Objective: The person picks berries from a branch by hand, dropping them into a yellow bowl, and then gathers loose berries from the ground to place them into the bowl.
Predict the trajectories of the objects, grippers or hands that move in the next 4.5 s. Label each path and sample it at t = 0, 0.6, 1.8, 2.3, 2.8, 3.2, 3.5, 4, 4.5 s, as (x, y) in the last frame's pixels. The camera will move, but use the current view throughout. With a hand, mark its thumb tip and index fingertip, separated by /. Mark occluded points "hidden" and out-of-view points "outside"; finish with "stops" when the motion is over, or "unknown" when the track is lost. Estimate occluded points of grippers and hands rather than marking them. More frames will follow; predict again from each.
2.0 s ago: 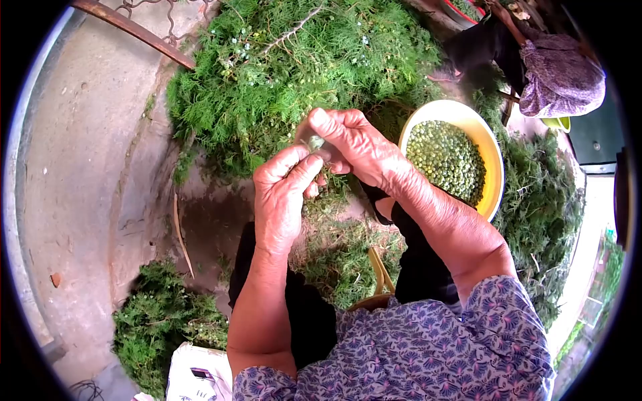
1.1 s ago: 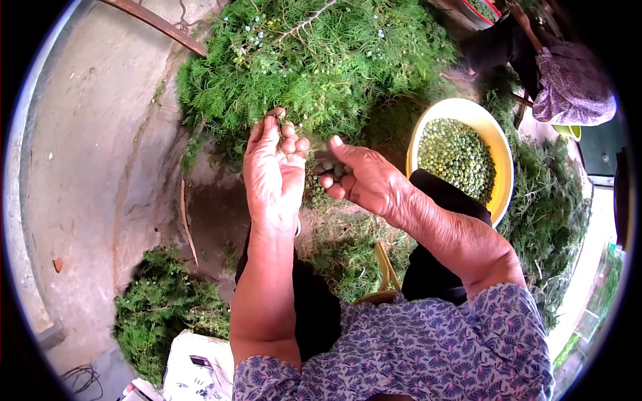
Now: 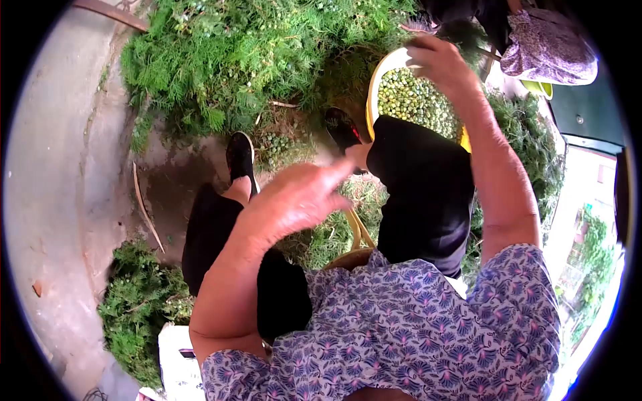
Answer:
left hand: (350, 205)/(347, 178) (219, 149)/(213, 135) (202, 169)/(201, 142) (200, 171)/(196, 145) (204, 171)/(199, 142) (212, 166)/(202, 141) (207, 165)/(202, 145) (277, 171)/(261, 157) (269, 152)/(265, 126)
right hand: (412, 58)/(406, 46) (297, 97)/(297, 99) (319, 175)/(318, 168) (305, 174)/(306, 169) (306, 135)/(299, 114) (311, 126)/(301, 112) (300, 142)/(293, 127) (308, 154)/(306, 132) (305, 153)/(291, 135)

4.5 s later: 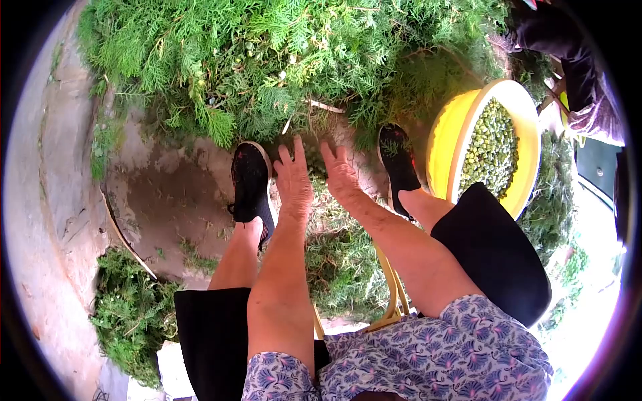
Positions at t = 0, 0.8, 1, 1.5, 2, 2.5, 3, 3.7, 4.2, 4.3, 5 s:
clump of loose berries, twigs and leaves: (315, 160) (297, 198) (279, 234) (197, 388) hidden hidden hidden hidden hidden hidden hidden
left hand: (296, 175)/(295, 138) (279, 165)/(285, 157) (248, 185)/(265, 174) (59, 307)/(25, 238) unknown
right hand: (337, 168)/(324, 144) (297, 195)/(295, 165) (278, 234)/(264, 200) unknown

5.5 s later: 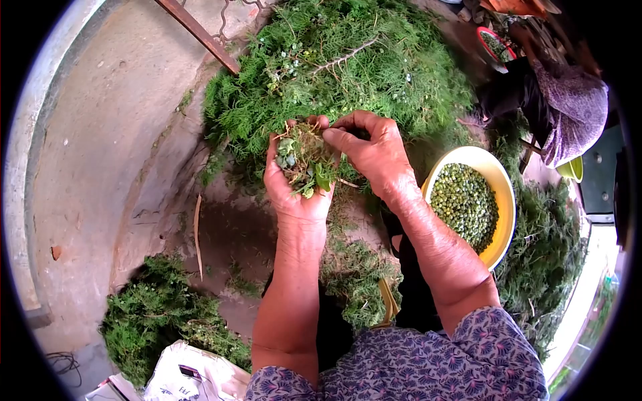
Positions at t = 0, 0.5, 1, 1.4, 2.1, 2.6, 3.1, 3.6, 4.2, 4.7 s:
clump of loose berries, twigs and leaves: (305, 157) (290, 154) (290, 153) (297, 154) (282, 154) (283, 157) (279, 156) (277, 157) (282, 156) (293, 157)
broad green leaf: (321, 175) (307, 172) (313, 171) (322, 172) (308, 170) (311, 175) (305, 174) (302, 174) (308, 174) (320, 176)
left hand: (274, 134)/(293, 123) (260, 136)/(271, 121) (259, 135)/(274, 121) (268, 132)/(289, 116) (253, 134)/(267, 120) (253, 136)/(269, 119) (248, 137)/(263, 120) (246, 137)/(261, 122) (250, 137)/(266, 120) (259, 137)/(279, 117)
right hand: (328, 131)/(330, 129) (340, 131)/(336, 123) (335, 144)/(332, 135) (324, 143)/(320, 128) (342, 130)/(335, 126) (354, 112)/(334, 127) (350, 117)/(332, 120) (353, 116)/(341, 124) (352, 118)/(344, 123) (326, 142)/(327, 130)

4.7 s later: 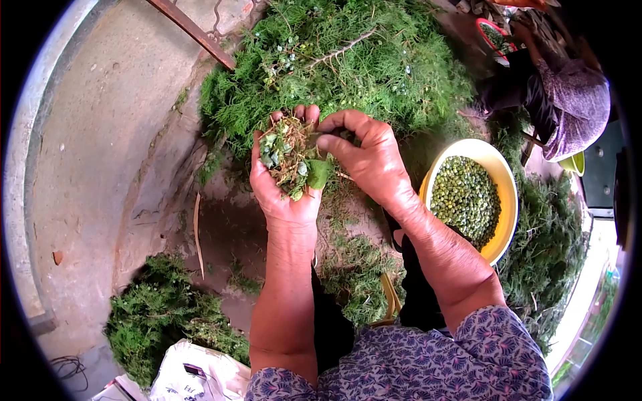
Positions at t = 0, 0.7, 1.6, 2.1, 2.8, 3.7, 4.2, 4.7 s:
clump of loose berries, twigs and leaves: (291, 154) (297, 177) (327, 341) (331, 356) (349, 335) (352, 332) (355, 327) (347, 334)
broad green leaf: (319, 173) (325, 191) (352, 347) (381, 343) hidden hidden hidden hidden
left hand: (255, 134)/(275, 113) (263, 150)/(285, 133) (295, 329)/(316, 330) (304, 343)/(324, 348) (326, 321)/(347, 319) (332, 318)/(352, 316) (335, 312)/(352, 309) (325, 320)/(345, 321)
right hand: (324, 139)/(325, 126) (338, 167)/(322, 152) (355, 355)/(356, 343) (393, 341)/(390, 340) (380, 338)/(378, 329) (385, 323)/(380, 316) (386, 313)/(385, 302) (387, 334)/(383, 329)

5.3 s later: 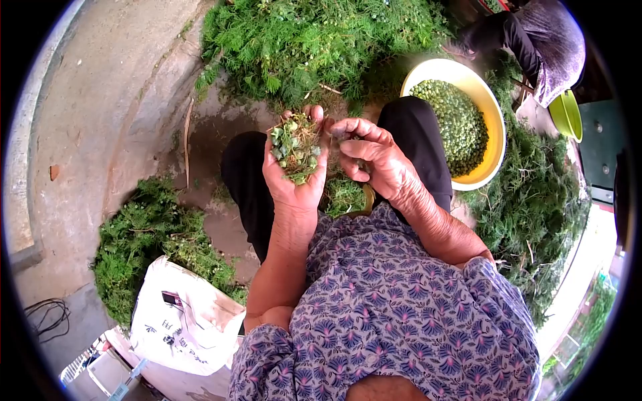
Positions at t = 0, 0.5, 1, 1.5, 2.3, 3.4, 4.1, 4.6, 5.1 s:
clump of loose berries, twigs and leaves: (296, 145) (294, 144) (294, 149) (299, 150) (310, 151) (318, 161) stops
left hand: (271, 132)/(286, 116) (274, 128)/(291, 111) (269, 133)/(284, 120) (277, 129)/(289, 116) (293, 130)/(307, 117) (301, 131)/(315, 124) (296, 136)/(310, 128) (298, 134)/(313, 126) (299, 131)/(314, 123)
right hand: (343, 145)/(340, 137) (341, 147)/(336, 142) (364, 125)/(348, 129) (470, 100)/(461, 100) (335, 151)/(321, 140) (325, 142)/(327, 125) (333, 144)/(334, 126) (347, 138)/(349, 129) (352, 128)/(348, 117)

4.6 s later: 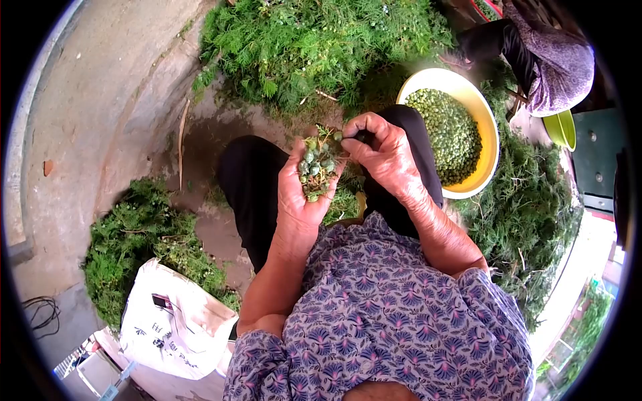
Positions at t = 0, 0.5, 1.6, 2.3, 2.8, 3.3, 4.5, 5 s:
right hand: (345, 146)/(347, 137) (350, 136)/(346, 125) (352, 139)/(348, 133) (335, 141)/(331, 124) (331, 152)/(328, 138) (347, 139)/(344, 128) (322, 170)/(323, 158) (344, 141)/(343, 120)

